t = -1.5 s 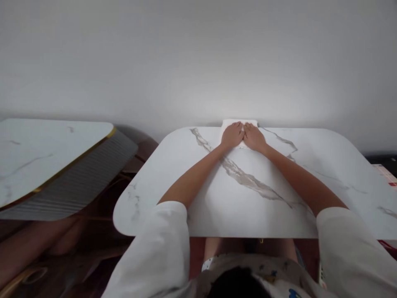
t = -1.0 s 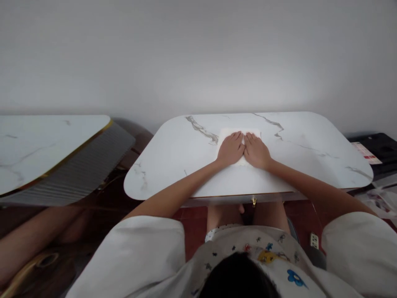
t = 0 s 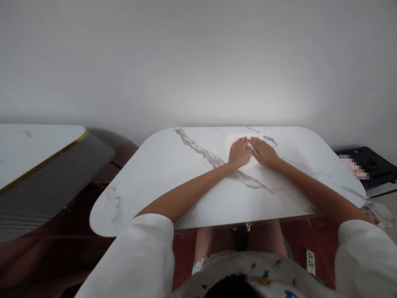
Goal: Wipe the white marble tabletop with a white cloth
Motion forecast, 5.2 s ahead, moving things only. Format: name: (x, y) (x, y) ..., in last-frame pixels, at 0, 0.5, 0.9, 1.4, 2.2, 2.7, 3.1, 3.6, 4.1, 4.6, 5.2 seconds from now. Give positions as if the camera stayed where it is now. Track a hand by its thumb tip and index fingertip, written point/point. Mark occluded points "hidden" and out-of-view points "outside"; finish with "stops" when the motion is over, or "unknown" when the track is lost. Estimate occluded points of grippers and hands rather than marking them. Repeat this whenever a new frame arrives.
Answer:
white cloth: (246, 149) (253, 130) (261, 150) (275, 193) (263, 136) (281, 137) (297, 172) (326, 182) (294, 143) (305, 133) (334, 187)
left hand: (248, 146)/(250, 141) (254, 129)/(256, 124) (265, 148)/(265, 139) (283, 195)/(281, 176) (268, 135)/(268, 129) (288, 137)/(287, 130) (306, 172)/(303, 158) (341, 180)/(333, 166) (302, 141)/(299, 133) (314, 134)/(311, 127) (350, 188)/(342, 170)
right hand: (254, 150)/(249, 140) (258, 131)/(255, 124) (268, 150)/(265, 140) (287, 195)/(277, 176) (269, 136)/(265, 130) (288, 138)/(284, 130) (310, 174)/(300, 159) (342, 183)/(330, 167) (304, 143)/(296, 135) (315, 135)/(308, 129) (348, 189)/(341, 172)

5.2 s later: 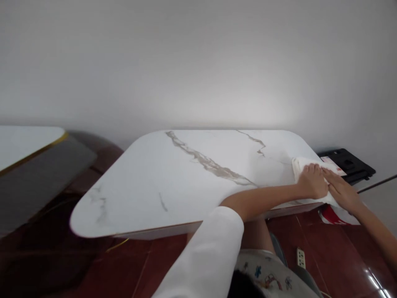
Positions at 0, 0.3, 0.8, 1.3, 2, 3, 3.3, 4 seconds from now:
white cloth: (315, 182) (266, 192) (129, 202) (148, 144) (165, 154) (180, 153) (180, 137) (195, 159)
left hand: (327, 182)/(321, 167) (272, 194)/(275, 178) (125, 196)/(142, 177) (144, 142)/(151, 136) (162, 152)/(170, 142) (178, 149)/(182, 140) (180, 135)/(183, 129) (195, 156)/(199, 146)
right hand: (326, 184)/(320, 169) (272, 196)/(271, 177) (124, 204)/(136, 178) (144, 143)/(150, 133) (161, 155)/(168, 142) (181, 151)/(180, 141) (182, 137)/(181, 129) (197, 159)/(198, 147)

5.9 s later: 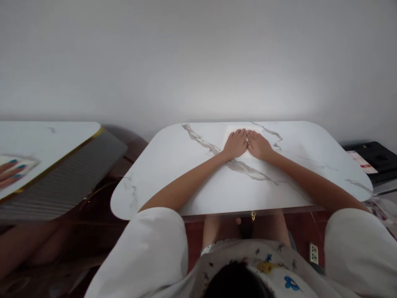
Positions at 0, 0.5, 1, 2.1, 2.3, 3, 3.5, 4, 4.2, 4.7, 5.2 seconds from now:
white cloth: (244, 142) (255, 188) (260, 153) (269, 147) (270, 173) (286, 153) (275, 126) (296, 151) (304, 171) (325, 162) (298, 131)
left hand: (246, 141)/(248, 132) (258, 187)/(258, 167) (262, 148)/(263, 140) (273, 146)/(273, 137) (276, 171)/(275, 157) (290, 149)/(287, 139) (278, 125)/(277, 119) (302, 151)/(301, 141) (311, 171)/(309, 156) (333, 162)/(331, 151) (305, 129)/(303, 123)
right hand: (248, 143)/(247, 133) (265, 190)/(254, 170) (269, 154)/(261, 143) (274, 149)/(270, 138) (279, 174)/(272, 158) (291, 152)/(286, 142) (278, 127)/(274, 120) (304, 155)/(300, 142) (314, 174)/(307, 158) (334, 166)/(325, 151) (306, 132)/(299, 125)

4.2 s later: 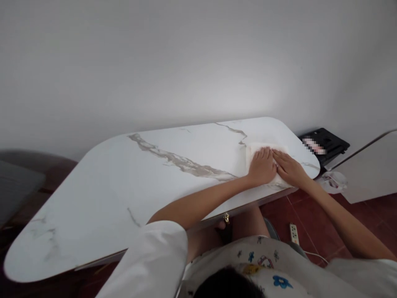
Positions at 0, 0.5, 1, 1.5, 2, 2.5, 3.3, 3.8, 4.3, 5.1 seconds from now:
white cloth: (269, 163) (286, 151) (261, 126) (282, 131) (282, 168) (145, 221) (104, 155) (141, 141) (109, 197) (151, 154)
left hand: (274, 162)/(271, 149) (290, 150)/(289, 141) (266, 124)/(264, 118) (287, 130)/(286, 124) (287, 169)/(285, 156) (139, 218)/(151, 191) (98, 149)/(104, 142) (137, 138)/(143, 131) (102, 192)/(112, 174) (150, 149)/(152, 141)
right hand: (277, 164)/(269, 151) (293, 154)/(285, 142) (268, 127)/(262, 121) (289, 132)/(282, 126) (288, 171)/(283, 155) (144, 227)/(148, 195) (99, 154)/(102, 141) (137, 141)/(141, 130) (102, 199)/(109, 177) (153, 154)/(150, 142)

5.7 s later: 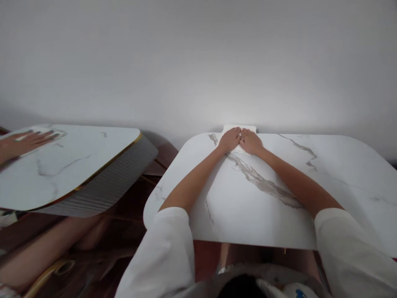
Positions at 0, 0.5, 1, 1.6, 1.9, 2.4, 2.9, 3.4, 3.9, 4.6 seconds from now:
white cloth: (239, 138) (233, 174) (263, 201) (249, 141) (263, 139) (268, 173) (303, 209) (279, 153) (291, 140) (316, 207)
left hand: (240, 135)/(241, 130) (234, 171)/(237, 159) (265, 196)/(264, 177) (252, 140)/(252, 133) (265, 137)/(265, 130) (270, 171)/(270, 158) (309, 210)/(305, 185) (283, 150)/(282, 142) (296, 139)/(295, 132) (325, 212)/(321, 187)
right hand: (241, 139)/(242, 130) (236, 177)/(235, 161) (269, 201)/(263, 180) (255, 143)/(252, 133) (267, 140)/(266, 131) (273, 176)/(270, 160) (315, 214)/(304, 188) (287, 154)/(281, 143) (298, 142)/(294, 133) (335, 216)/(321, 190)

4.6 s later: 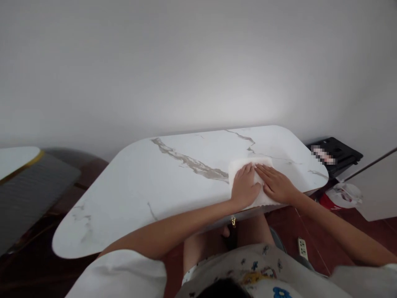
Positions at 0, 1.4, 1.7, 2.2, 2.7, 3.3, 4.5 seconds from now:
white cloth: (253, 181) (267, 142) (284, 167) (303, 156) (265, 131) (174, 141) (137, 192)
left hand: (258, 182)/(256, 165) (272, 140)/(271, 135) (291, 164)/(289, 154) (307, 154)/(306, 147) (267, 129)/(267, 126) (173, 139)/(175, 133) (134, 186)/(138, 174)
right hand: (265, 183)/(254, 167) (275, 144)/(269, 135) (296, 167)/(287, 155) (309, 157)/(301, 145) (269, 132)/(265, 125) (176, 140)/(176, 134) (139, 191)/(136, 176)

